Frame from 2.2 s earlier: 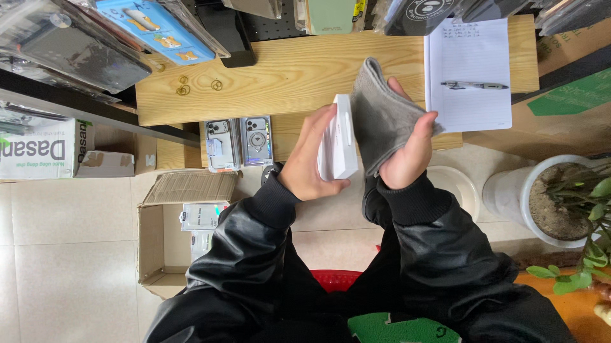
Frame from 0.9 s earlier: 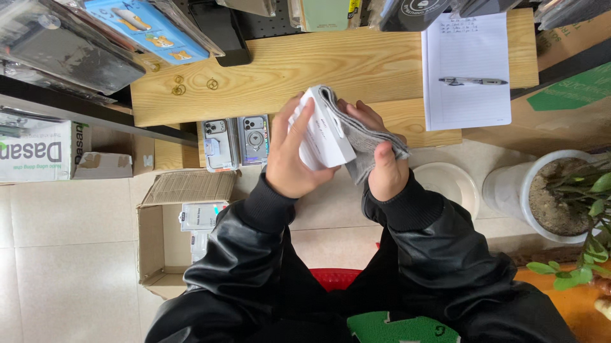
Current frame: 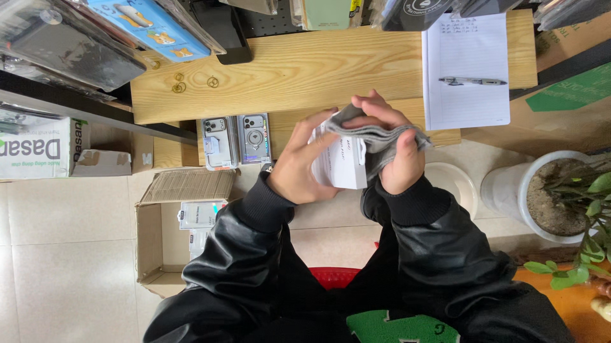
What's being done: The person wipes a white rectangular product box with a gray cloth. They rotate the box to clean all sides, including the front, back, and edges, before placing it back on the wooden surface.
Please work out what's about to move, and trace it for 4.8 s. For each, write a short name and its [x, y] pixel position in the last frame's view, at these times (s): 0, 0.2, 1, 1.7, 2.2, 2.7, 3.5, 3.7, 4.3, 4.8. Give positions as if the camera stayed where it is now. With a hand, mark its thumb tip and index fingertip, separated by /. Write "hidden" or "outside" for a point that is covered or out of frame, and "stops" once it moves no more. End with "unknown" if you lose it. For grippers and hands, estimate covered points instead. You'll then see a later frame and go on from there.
white phone case box: [339, 160] [341, 160] [309, 121] [288, 115] [339, 141] [314, 126] [290, 115] stops
gray cloth: [378, 141] [372, 139] [354, 152] [349, 151] [375, 123] [360, 138] [346, 142] [335, 146] [345, 142] [348, 153]
left hand: [343, 188]/[346, 131] [343, 189]/[346, 130] [318, 148]/[298, 96] [313, 130]/[261, 86] [342, 167]/[343, 118] [325, 147]/[306, 104] [311, 134]/[279, 93] [310, 137]/[283, 93] [310, 142]/[293, 98] [310, 150]/[301, 97]
right hand: [418, 138]/[361, 110] [400, 146]/[348, 109] [370, 149]/[342, 106] [363, 149]/[328, 126] [399, 135]/[361, 92] [369, 143]/[341, 107] [344, 155]/[328, 121] [329, 171]/[323, 130] [340, 145]/[336, 113] [342, 156]/[330, 133]

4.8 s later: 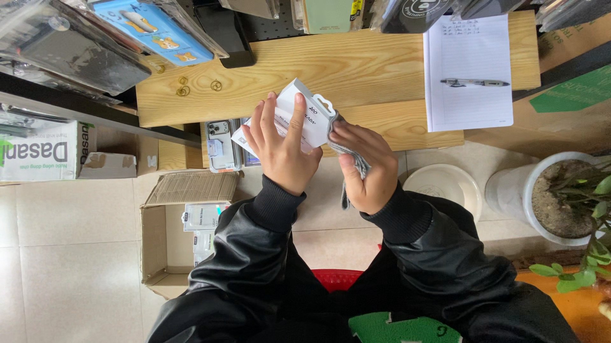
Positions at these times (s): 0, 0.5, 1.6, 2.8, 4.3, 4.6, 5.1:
white phone case box: [291, 122] [312, 122] [299, 122] [285, 114] [310, 130] [300, 124] [289, 116]
gray cloth: [348, 155] [366, 143] [352, 136] [358, 142] [352, 122] [353, 135] [360, 143]
left hand: [312, 152]/[302, 100] [328, 142]/[303, 100] [325, 152]/[310, 105] [305, 139]/[279, 90] [330, 157]/[316, 106] [326, 151]/[299, 101] [316, 138]/[278, 94]
right hand: [343, 158]/[332, 135] [402, 144]/[358, 109] [350, 158]/[337, 118] [378, 120]/[338, 115] [363, 129]/[342, 102] [368, 126]/[339, 111] [380, 119]/[343, 115]

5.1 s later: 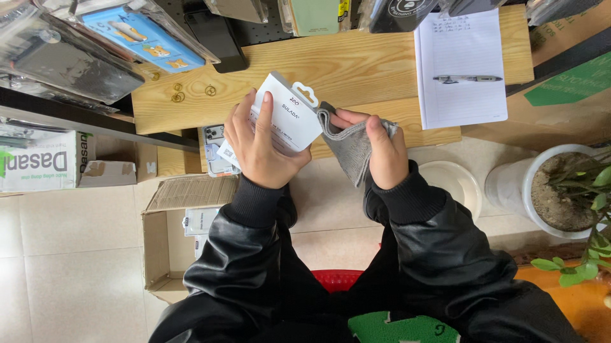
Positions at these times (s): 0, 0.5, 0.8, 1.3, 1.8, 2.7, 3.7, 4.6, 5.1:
white phone case box: [281, 118] [320, 137] [301, 134] [278, 117] [286, 117] [279, 118] [315, 158] [263, 121] [240, 122]
gray cloth: [351, 143] [363, 118] [341, 121] [334, 140] [355, 138] [342, 144] [342, 117] [278, 171] [324, 154]
left hand: [309, 139]/[269, 98] [328, 166]/[327, 116] [328, 159]/[319, 117] [311, 138]/[263, 99] [313, 145]/[256, 92] [305, 139]/[274, 99] [302, 139]/[320, 108] [226, 112]/[267, 94] [208, 116]/[234, 99]
right hand: [369, 119]/[334, 115] [392, 139]/[359, 91] [336, 153]/[323, 112] [340, 154]/[317, 130] [390, 110]/[337, 109] [353, 149]/[320, 114] [357, 169]/[338, 108] [280, 217]/[263, 176] [340, 169]/[319, 143]

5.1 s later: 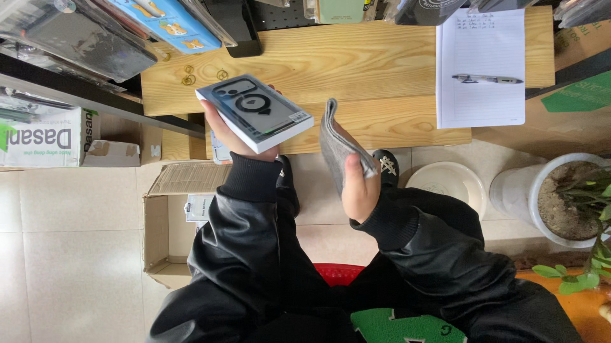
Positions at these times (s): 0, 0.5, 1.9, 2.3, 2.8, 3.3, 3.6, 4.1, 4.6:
white phone case box: [254, 110] [272, 120] [255, 135] [291, 143] [262, 133] [295, 123] [343, 139] [333, 130] [354, 149]
gray cloth: [341, 148] [317, 143] [337, 177] [360, 148] [337, 175] [374, 138] [402, 116] [388, 120] [414, 105]
left hand: [223, 101]/[249, 85] [230, 117]/[252, 90] [261, 159]/[251, 122] [281, 168]/[261, 121] [268, 152]/[256, 108] [270, 148]/[288, 94] [300, 124]/[333, 105] [296, 119]/[325, 98] [319, 130]/[349, 127]
right hand: [356, 164]/[336, 136] [311, 179]/[309, 136] [362, 158]/[338, 139] [375, 135]/[351, 120] [361, 168]/[346, 153] [403, 127]/[373, 109] [415, 123]/[413, 89] [398, 137]/[377, 97] [420, 123]/[410, 76]

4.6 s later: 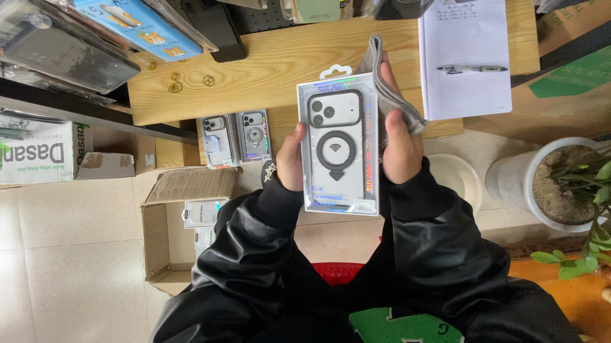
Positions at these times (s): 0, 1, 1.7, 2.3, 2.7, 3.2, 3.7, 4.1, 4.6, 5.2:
white phone case box: [338, 145] [260, 95] [255, 108] [281, 113] [320, 156] [308, 138] [268, 119] [307, 143] [326, 167] [263, 118]
gray cloth: [390, 97] [345, 158] [322, 156] [291, 164] [329, 127] [354, 115] [299, 169] [319, 143] [364, 103] [279, 168]
left hand: [302, 129]/[333, 123] [215, 103]/[244, 80] [235, 102]/[254, 89] [238, 115]/[279, 87] [290, 120]/[321, 116] [265, 108]/[309, 90] [219, 107]/[255, 80] [272, 111]/[312, 99] [315, 142]/[336, 107] [223, 110]/[260, 87]
right hand: [395, 115]/[385, 68] [363, 174]/[325, 145] [353, 142]/[342, 153] [277, 217]/[259, 179] [306, 175]/[299, 130] [371, 123]/[350, 89] [282, 219]/[259, 177] [302, 187]/[287, 140] [372, 116]/[369, 74] [281, 229]/[256, 185]

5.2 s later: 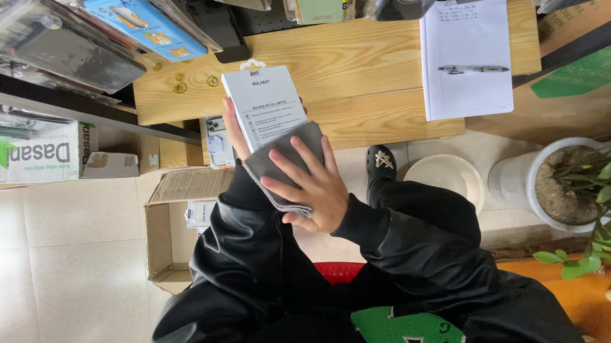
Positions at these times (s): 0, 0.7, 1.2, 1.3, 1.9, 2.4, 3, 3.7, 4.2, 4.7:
white phone case box: [269, 118] [318, 157] [330, 167] [330, 160] [329, 164] [327, 160] [311, 147] [244, 115] [310, 104] [343, 142]
gray cloth: [284, 167] [323, 128] [358, 99] [367, 93] [356, 110] [356, 115] [311, 140] [312, 167] [343, 154] [355, 135]
left hand: [230, 110]/[267, 88] [293, 108]/[319, 113] [317, 127]/[355, 120] [317, 140]/[335, 100] [312, 155]/[325, 94] [307, 132]/[325, 96] [288, 108]/[317, 107] [200, 105]/[228, 79] [337, 152]/[274, 73] [353, 188]/[332, 103]
right hand: [287, 227]/[262, 184] [305, 176]/[300, 128] [363, 118]/[359, 80] [374, 110]/[365, 82] [356, 144]/[352, 97] [371, 163]/[350, 104] [301, 188]/[287, 142] [348, 180]/[295, 161] [368, 172]/[337, 114] [367, 145]/[340, 93]

